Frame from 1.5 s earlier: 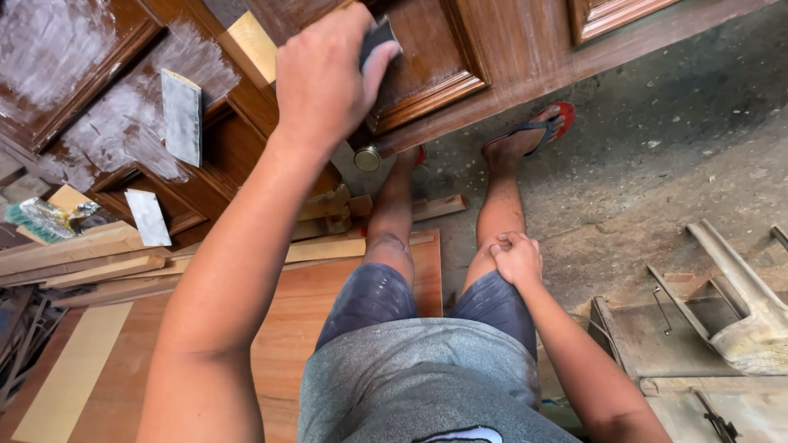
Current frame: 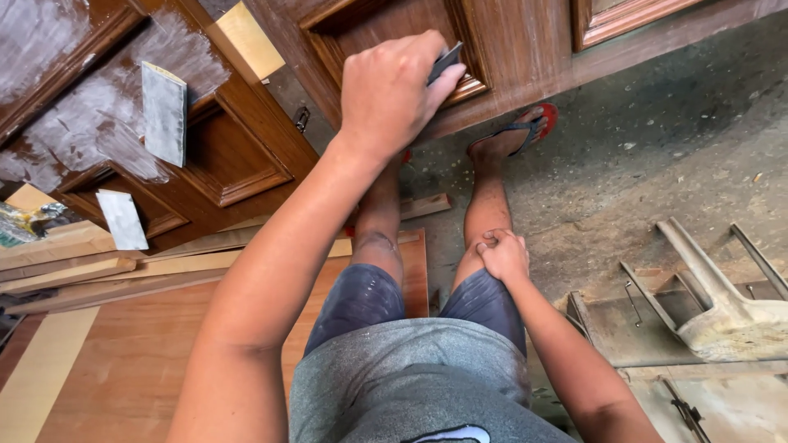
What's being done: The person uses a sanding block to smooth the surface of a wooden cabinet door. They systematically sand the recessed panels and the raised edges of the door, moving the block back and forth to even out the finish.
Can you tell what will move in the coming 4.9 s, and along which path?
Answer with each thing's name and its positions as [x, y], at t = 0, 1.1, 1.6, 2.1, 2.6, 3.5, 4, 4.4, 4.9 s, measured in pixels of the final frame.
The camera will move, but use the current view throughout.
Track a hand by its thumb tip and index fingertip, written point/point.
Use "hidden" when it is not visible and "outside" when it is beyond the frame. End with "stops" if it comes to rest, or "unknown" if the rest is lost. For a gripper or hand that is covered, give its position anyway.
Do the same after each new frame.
dark gray sanding block: [446, 62] [426, 15] [399, 11] outside outside outside outside outside outside
left hand: [460, 69]/[427, 68] [455, 40]/[412, 40] [432, 30]/[393, 40] [569, 26]/outside outside outside outside outside outside
right hand: [480, 246]/[483, 238] [489, 244]/[491, 235] [490, 244]/[491, 235] [492, 246]/[493, 236] [496, 249]/[495, 239] [499, 249]/[497, 240] stops

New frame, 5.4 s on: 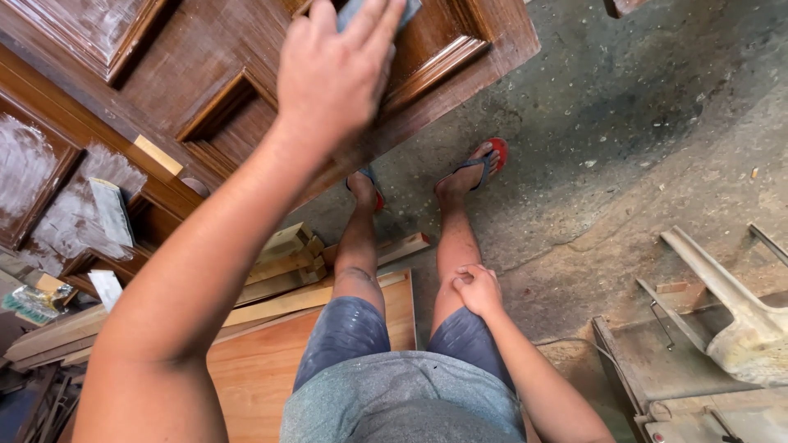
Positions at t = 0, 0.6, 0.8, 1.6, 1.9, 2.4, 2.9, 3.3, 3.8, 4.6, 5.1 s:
dark gray sanding block: [378, 12] [377, 30] [376, 61] [376, 43] [384, 43] [383, 21] [413, 29] [375, 22] [390, 51] [432, 104] [485, 183]
left hand: [381, 62]/[403, 1] [390, 76]/[377, 15] [400, 101]/[370, 50] [410, 66]/[353, 25] [409, 61]/[359, 26] [423, 43]/[368, 12] [450, 37]/[395, 9] [408, 32]/[352, 4] [427, 66]/[381, 34] [456, 137]/[433, 120] [485, 209]/[484, 209]
right hand: [457, 281]/[457, 272] [486, 274]/[485, 264] [522, 259]/[525, 248] [669, 142]/[674, 131] [689, 125]/[689, 118] [735, 112]/[729, 108] [716, 127]/[715, 121] [720, 125]/[715, 120] [726, 120]/[720, 114] [673, 120]/[665, 107] [522, 177]/[548, 162]

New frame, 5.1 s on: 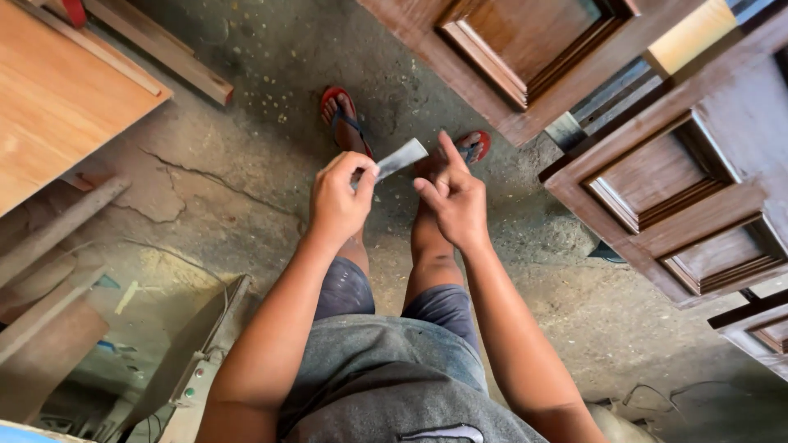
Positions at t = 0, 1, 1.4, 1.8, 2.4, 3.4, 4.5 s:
dark gray sanding block: [396, 160] [548, 17] [519, 42] [506, 28] [526, 22] [516, 40] [515, 59]
left hand: [373, 171]/[374, 171] [354, 250]/[337, 230] [375, 253]/[359, 231] [377, 251]/[361, 230] [373, 247]/[358, 228] [371, 245]/[356, 227] [258, 261]/[266, 263]
right hand: [415, 186]/[435, 198] [542, 75]/[524, 14] [513, 94]/[488, 42] [503, 88]/[478, 31] [515, 51]/outside [526, 80]/[501, 38] [521, 109]/[524, 51]

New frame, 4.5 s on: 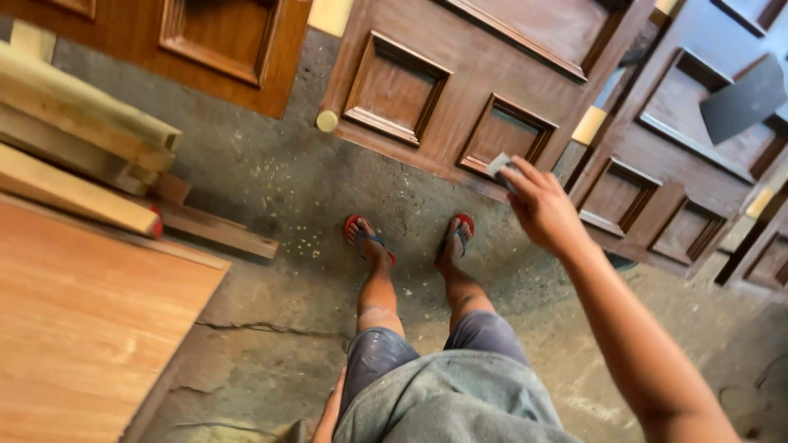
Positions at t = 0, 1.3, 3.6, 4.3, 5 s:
dark gray sanding block: [502, 169] [571, 112] [487, 103] [546, 97] [495, 85]
left hand: [343, 374]/[345, 376] [422, 297]/[383, 280] [431, 290]/[392, 273] stops
right hand: [517, 191]/[505, 164] [571, 136]/[543, 116] [494, 103]/[506, 99] [556, 159]/[535, 109] [499, 149]/[488, 91]

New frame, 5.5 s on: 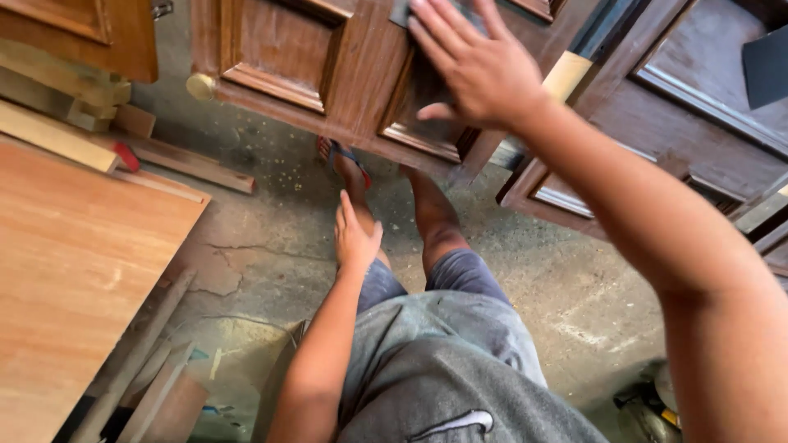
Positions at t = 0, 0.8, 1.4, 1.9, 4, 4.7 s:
dark gray sanding block: [416, 12] [559, 228] [328, 322] [241, 382] [233, 260] [326, 294]
left hand: [378, 223]/[341, 192] [431, 271]/[418, 229] [315, 325]/[312, 312] [235, 371]/[241, 365] outside outside
right hand: [412, 122]/[411, 22] [571, 243]/[570, 221] [362, 315]/[375, 310] [238, 412]/[239, 386] [223, 267]/[222, 284] [317, 298]/[316, 313]

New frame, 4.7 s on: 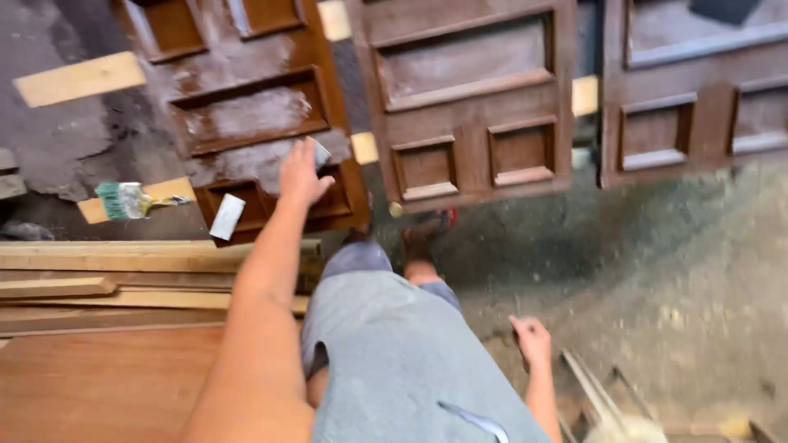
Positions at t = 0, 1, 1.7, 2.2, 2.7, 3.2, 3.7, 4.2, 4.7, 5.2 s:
dark gray sanding block: [517, 314] [482, 296] [585, 280] [728, 226] [745, 150] [701, 224] [639, 236] [529, 287] [289, 261] [248, 211]
blue-gray sanding block: [316, 154] [226, 217] [468, 212] [627, 228] [643, 120] [668, 88] [668, 88] [668, 88] [668, 88] hidden
white sanding block: [227, 217] [245, 212] [500, 195] [664, 226] [712, 105] [712, 105] [712, 105] [712, 105] [712, 105] hidden
left hand: [332, 180]/[308, 139] [241, 228]/[230, 217] [507, 213]/[504, 189] [658, 213]/[657, 216] [671, 108]/[658, 104] [711, 136]/[719, 108] [645, 239]/[635, 235] [517, 277]/[512, 271] [291, 274]/[283, 273] [261, 224]/[248, 209]
right hand: [512, 320]/[518, 332] [471, 305]/[483, 315] [554, 283]/[565, 267] [683, 229]/[696, 222] [735, 155]/[747, 153] [702, 226]/[706, 235] [693, 258]/[726, 268] [544, 314]/[550, 313] [423, 288]/[428, 278] [399, 309]/[403, 306]

